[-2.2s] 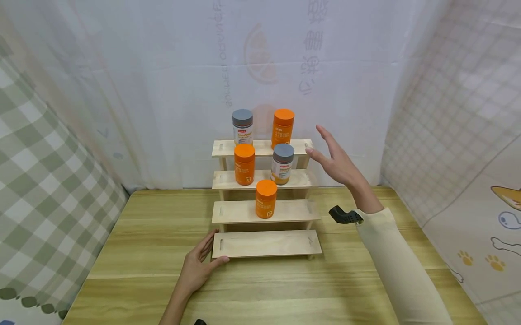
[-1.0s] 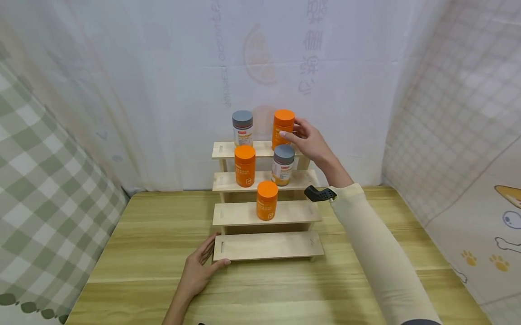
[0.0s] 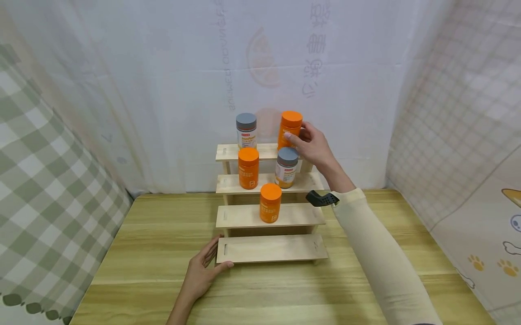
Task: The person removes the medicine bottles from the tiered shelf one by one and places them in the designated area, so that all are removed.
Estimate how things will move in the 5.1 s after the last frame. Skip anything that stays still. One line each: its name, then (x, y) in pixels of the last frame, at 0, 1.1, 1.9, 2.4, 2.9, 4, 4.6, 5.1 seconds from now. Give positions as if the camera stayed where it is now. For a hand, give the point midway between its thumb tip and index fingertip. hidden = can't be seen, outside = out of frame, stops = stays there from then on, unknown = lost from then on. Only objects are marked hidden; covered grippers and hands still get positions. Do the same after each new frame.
orange medicine bottle: hidden (312, 137) (338, 145) (345, 157) (346, 167) (348, 188) (346, 193) (345, 196)

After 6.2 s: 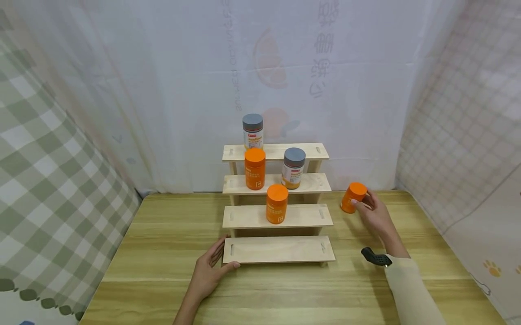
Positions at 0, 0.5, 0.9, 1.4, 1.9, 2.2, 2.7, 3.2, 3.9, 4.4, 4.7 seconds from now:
right hand: (365, 193) (369, 190) (370, 185) (367, 180) (358, 172) (354, 167) (345, 158) (333, 148) (314, 135) (299, 128) (290, 126)

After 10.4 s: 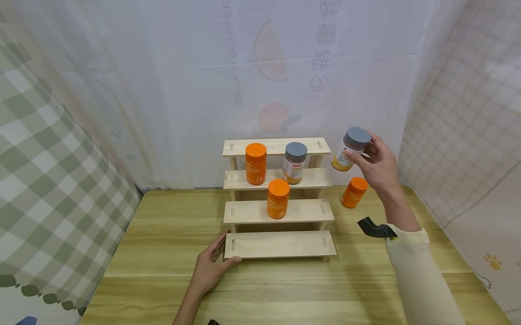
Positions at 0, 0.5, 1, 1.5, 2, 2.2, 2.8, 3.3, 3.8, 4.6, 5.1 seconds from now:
clear medicine bottle with gray cap: (350, 149) (363, 158) (374, 165) (383, 172) (387, 178) (386, 181) (381, 190) (377, 194) stops
right hand: (357, 141) (371, 150) (382, 156) (393, 164) (397, 171) (394, 174) (389, 183) (387, 188) (388, 189) (393, 183) (394, 180)

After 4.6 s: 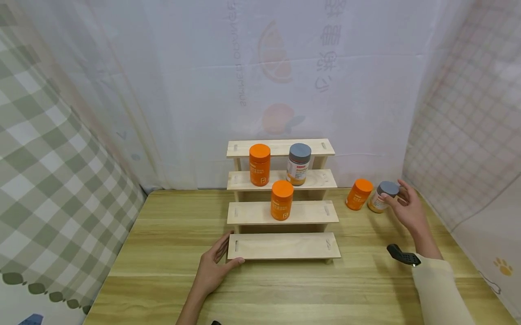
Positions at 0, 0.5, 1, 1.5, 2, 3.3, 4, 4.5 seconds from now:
right hand: (399, 185) (399, 182) (394, 179) (379, 179) (367, 177) (337, 171) (321, 167) (311, 160)

